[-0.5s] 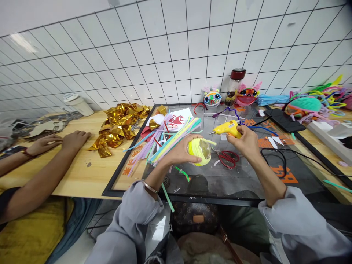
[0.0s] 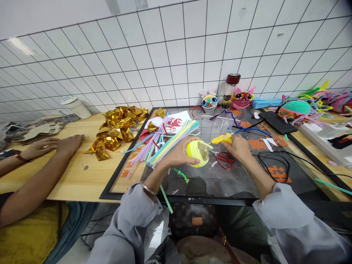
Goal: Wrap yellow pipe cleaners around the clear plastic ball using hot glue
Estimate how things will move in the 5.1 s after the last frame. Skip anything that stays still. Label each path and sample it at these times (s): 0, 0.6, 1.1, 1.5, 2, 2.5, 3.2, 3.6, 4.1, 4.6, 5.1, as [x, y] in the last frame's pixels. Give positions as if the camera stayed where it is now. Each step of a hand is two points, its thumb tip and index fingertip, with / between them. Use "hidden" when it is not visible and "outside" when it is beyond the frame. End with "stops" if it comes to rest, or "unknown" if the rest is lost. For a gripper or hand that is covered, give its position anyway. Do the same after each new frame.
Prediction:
left hand: [200, 163]/[201, 141] [201, 163]/[202, 142] [200, 163]/[201, 141] [200, 163]/[202, 141] [200, 163]/[202, 142] [201, 163]/[203, 142] [201, 164]/[203, 140] [202, 165]/[202, 143] [202, 163]/[204, 144] [202, 163]/[205, 145] [201, 163]/[205, 147]
right hand: [223, 142]/[230, 142] [211, 151]/[211, 142] [212, 146]/[209, 145] [210, 149]/[207, 149] [208, 151]/[204, 151] [207, 153]/[202, 153] [207, 152]/[203, 155] stops

